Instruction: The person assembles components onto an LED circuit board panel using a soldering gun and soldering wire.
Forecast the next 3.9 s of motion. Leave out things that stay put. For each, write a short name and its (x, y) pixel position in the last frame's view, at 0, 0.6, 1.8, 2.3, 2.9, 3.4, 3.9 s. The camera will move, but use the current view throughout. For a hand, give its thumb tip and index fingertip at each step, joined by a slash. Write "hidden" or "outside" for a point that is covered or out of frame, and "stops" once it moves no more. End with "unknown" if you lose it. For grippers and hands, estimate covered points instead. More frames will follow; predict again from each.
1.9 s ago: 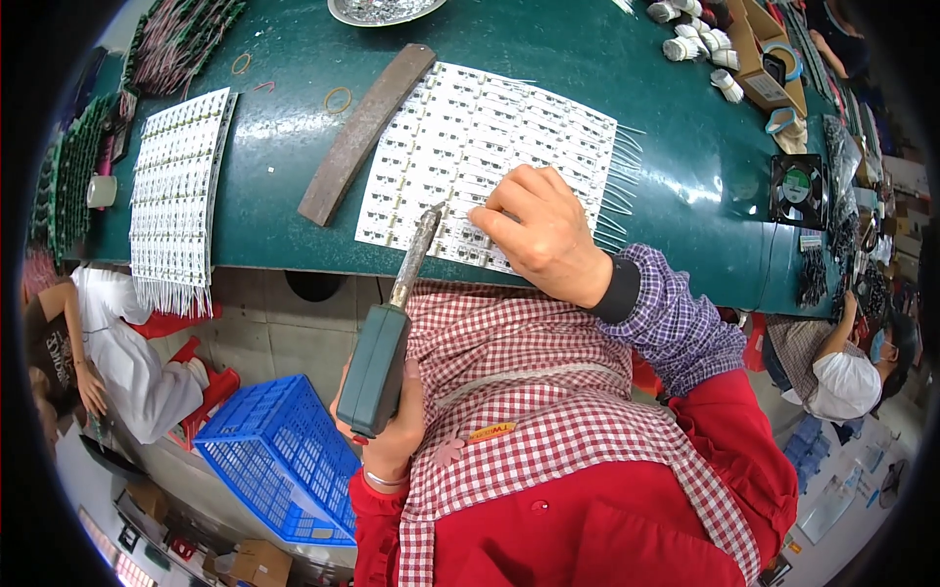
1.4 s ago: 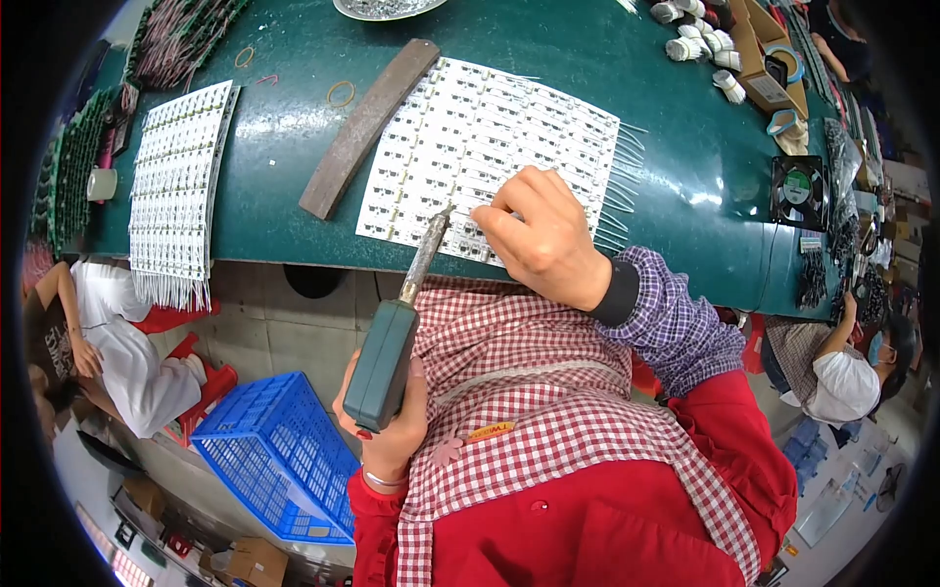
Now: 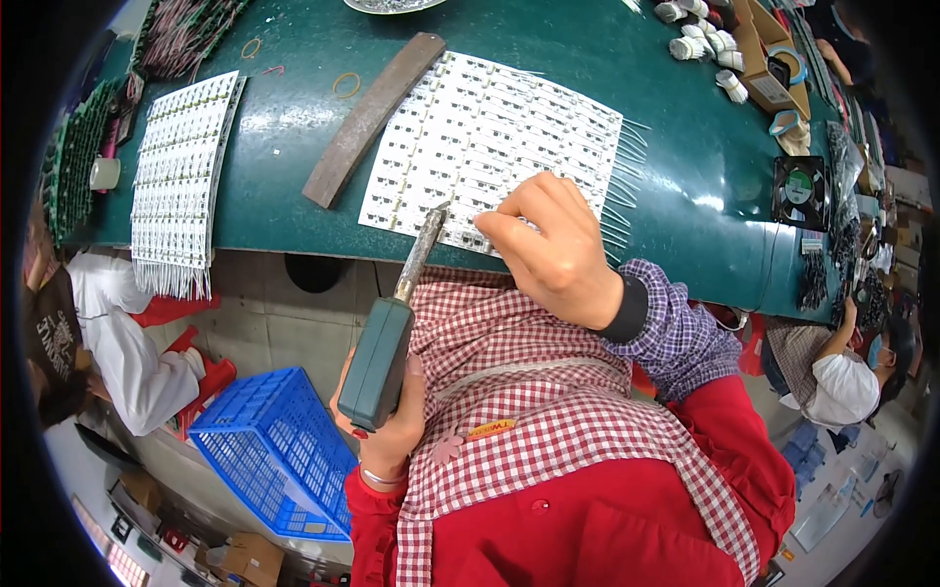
dark green soldering gun: (386, 329) (398, 326) (355, 329) (361, 327) (366, 334) (386, 336) (397, 333)
small bunch of short white wires: hidden hidden hidden (630, 1) (474, 222) stops
left hand: (412, 363)/(393, 347) (416, 362)/(401, 346) (387, 353)/(368, 333) (391, 352)/(371, 327) (397, 365)/(370, 339) (414, 367)/(394, 349) (414, 368)/(404, 356)
right hand: (501, 234)/(488, 222) (482, 226)/(478, 218) (623, 11)/(629, 6) (633, 1)/outside (491, 227)/(488, 218) (492, 236)/(486, 227) (492, 237)/(488, 229)

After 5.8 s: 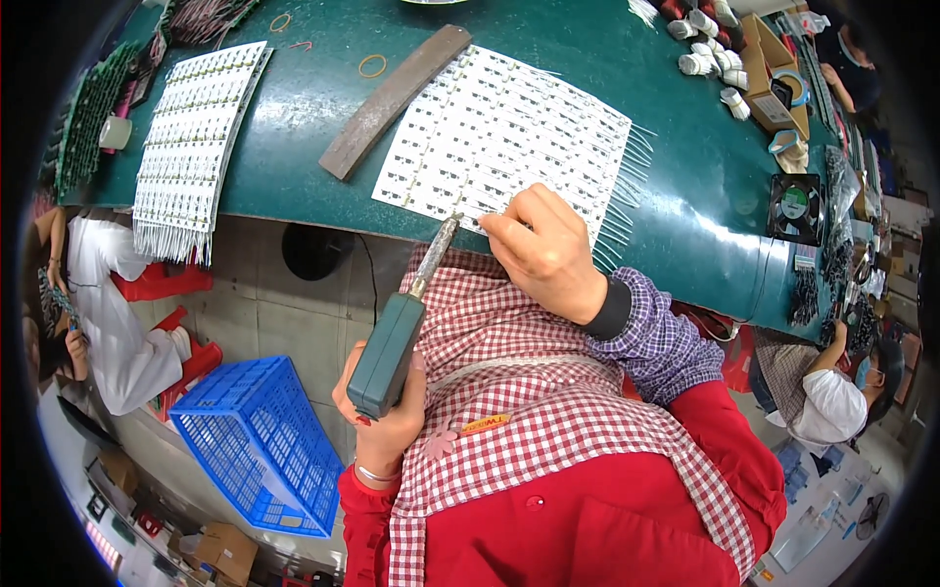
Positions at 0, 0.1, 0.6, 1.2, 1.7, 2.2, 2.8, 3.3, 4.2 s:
dark green soldering gun: (398, 323) (393, 327) (385, 333) (393, 335) (393, 334) (323, 383) (354, 331) (367, 321) (365, 325)
small bunch of short white wires: (477, 222) (476, 222) (499, 230) (474, 227) (473, 228) (499, 231) (429, 210) stops
left hand: (411, 360)/(402, 347) (410, 361)/(401, 347) (407, 366)/(394, 349) (410, 369)/(398, 353) (411, 369)/(398, 356) (356, 393)/(328, 371) (382, 361)/(361, 344) (390, 358)/(371, 341) (387, 360)/(369, 341)
right hand: (496, 235)/(493, 226) (496, 235)/(493, 226) (515, 241)/(513, 232) (491, 238)/(491, 230) (491, 239)/(490, 231) (518, 240)/(513, 232) (446, 218)/(444, 212) stops

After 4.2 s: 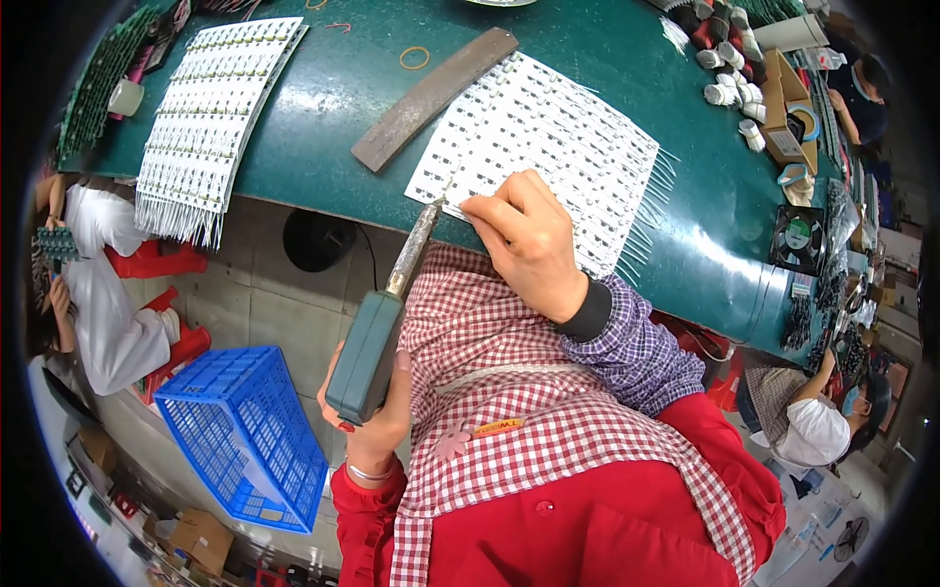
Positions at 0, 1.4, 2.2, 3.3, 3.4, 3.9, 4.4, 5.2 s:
dark green soldering gun: (378, 323) (383, 313) (372, 319) (369, 276) (370, 275) (359, 284) (260, 220) (415, 153)
small bunch of short white wires: hidden hidden hidden (668, 42) (664, 41) (670, 38) (631, 30) (535, 83)
left hand: (398, 359)/(381, 340) (402, 350)/(385, 331) (396, 352)/(380, 335) (389, 309)/(374, 280) (390, 309)/(375, 280) (380, 316)/(365, 288) (328, 258)/(273, 206) (428, 210)/(410, 169)
right hand: (475, 216)/(475, 211) (479, 206)/(478, 198) (477, 204)/(476, 199) (672, 52)/(671, 52) (671, 52)/(670, 50) (675, 44)/(676, 42) (641, 42)/(644, 38) (552, 103)/(550, 88)

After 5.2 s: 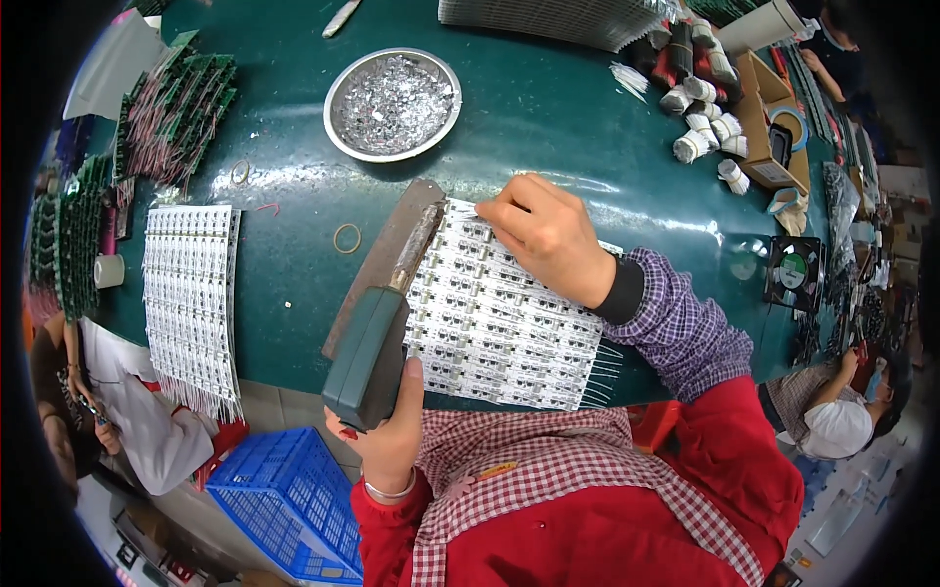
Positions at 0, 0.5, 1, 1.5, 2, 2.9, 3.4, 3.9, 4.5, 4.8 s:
dark green soldering gun: (379, 318) (392, 305) (395, 304) (384, 313) (387, 315) (394, 310) (379, 321) (385, 326) (397, 325) (380, 334)
small bunch of short white wires: (474, 210) (473, 206) (473, 207) (481, 207) (468, 216) (470, 216) (471, 216) (465, 227) stops
left hand: (401, 364)/(377, 339) (415, 352)/(394, 336) (425, 352)/(405, 341) (412, 359)/(388, 337) (417, 359)/(396, 350) (427, 362)/(403, 353) (405, 367)/(385, 346) (416, 372)/(395, 361) (421, 369)/(399, 356) (413, 379)/(394, 370)

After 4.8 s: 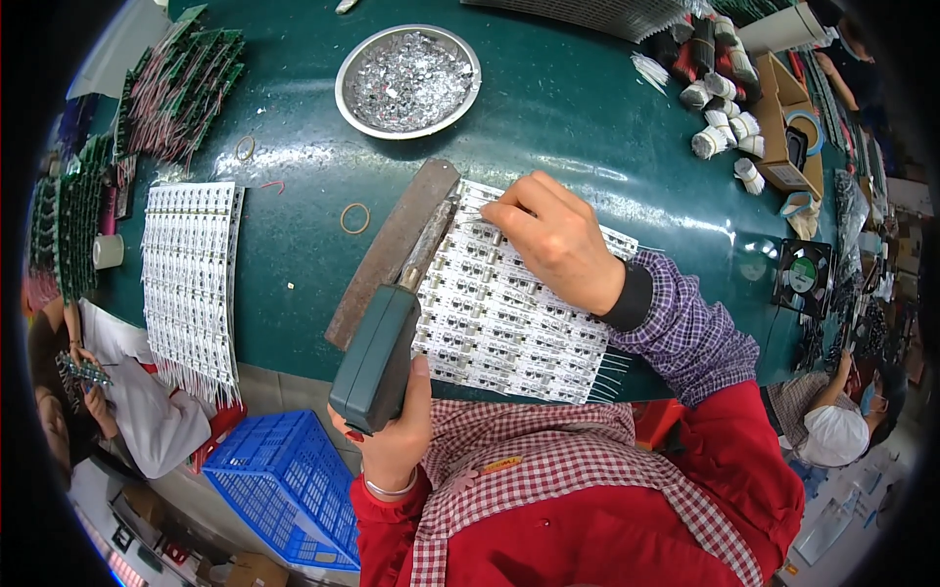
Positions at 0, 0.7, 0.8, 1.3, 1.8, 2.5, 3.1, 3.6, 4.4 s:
dark green soldering gun: (389, 318) (397, 323) (400, 319) (387, 329) (388, 334) (398, 329) (387, 339) (383, 343) (394, 338)
small bunch of short white wires: (479, 211) (478, 218) (477, 218) (478, 217) (477, 223) (475, 224) (474, 226) (483, 235) (461, 236)
left hand: (422, 364)/(402, 354) (422, 365)/(405, 357) (425, 364)/(409, 357) (419, 372)/(396, 359) (419, 374)/(398, 363) (424, 373)/(406, 367) (419, 379)/(398, 366) stops
right hand: (512, 226)/(498, 215) (507, 237)/(495, 221) (507, 237)/(496, 222) (506, 233)/(492, 218) (508, 243)/(492, 225) (503, 241)/(495, 229) (503, 242)/(499, 236) (517, 255)/(497, 238) (495, 253)/(482, 242)

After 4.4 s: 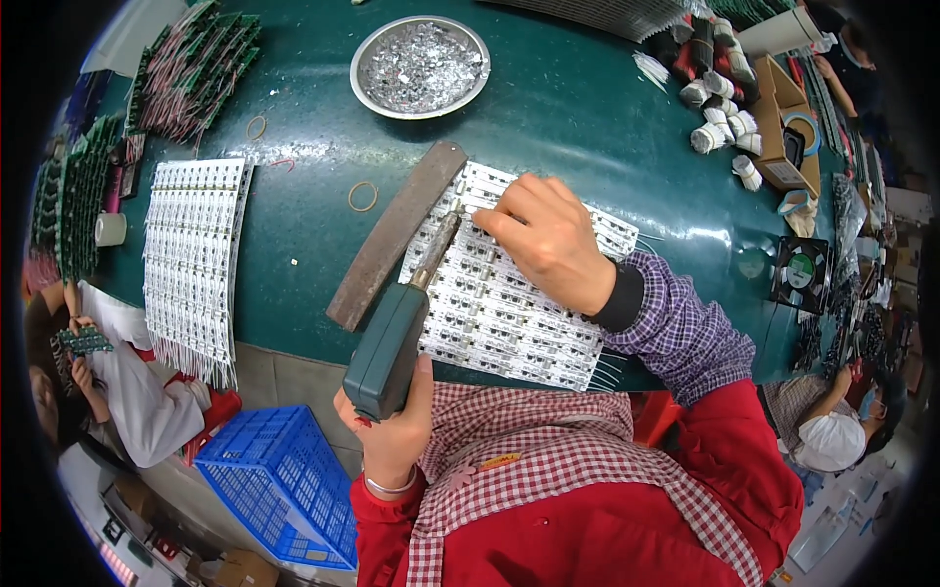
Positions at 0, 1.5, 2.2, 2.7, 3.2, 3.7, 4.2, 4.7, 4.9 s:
dark green soldering gun: (401, 316) (397, 325) (388, 333) (390, 337) (397, 333) (379, 342) (392, 343) (380, 353) (379, 351)
small bunch of short white wires: (472, 217) (472, 229) (472, 229) (470, 230) (470, 231) (464, 238) stops
left hand: (426, 360)/(405, 348) (424, 367)/(405, 358) (416, 369)/(397, 360) (415, 373)/(398, 366) (422, 377)/(394, 361) (408, 384)/(378, 357) (416, 380)/(398, 370) (411, 389)/(392, 376) (406, 385)/(380, 363)
right hand: (504, 235)/(491, 223) (504, 244)/(494, 235) (501, 243)/(495, 236) (493, 240)/(487, 230) (494, 241)/(486, 234) (489, 249)/(482, 239) (483, 250)/(473, 243) stops

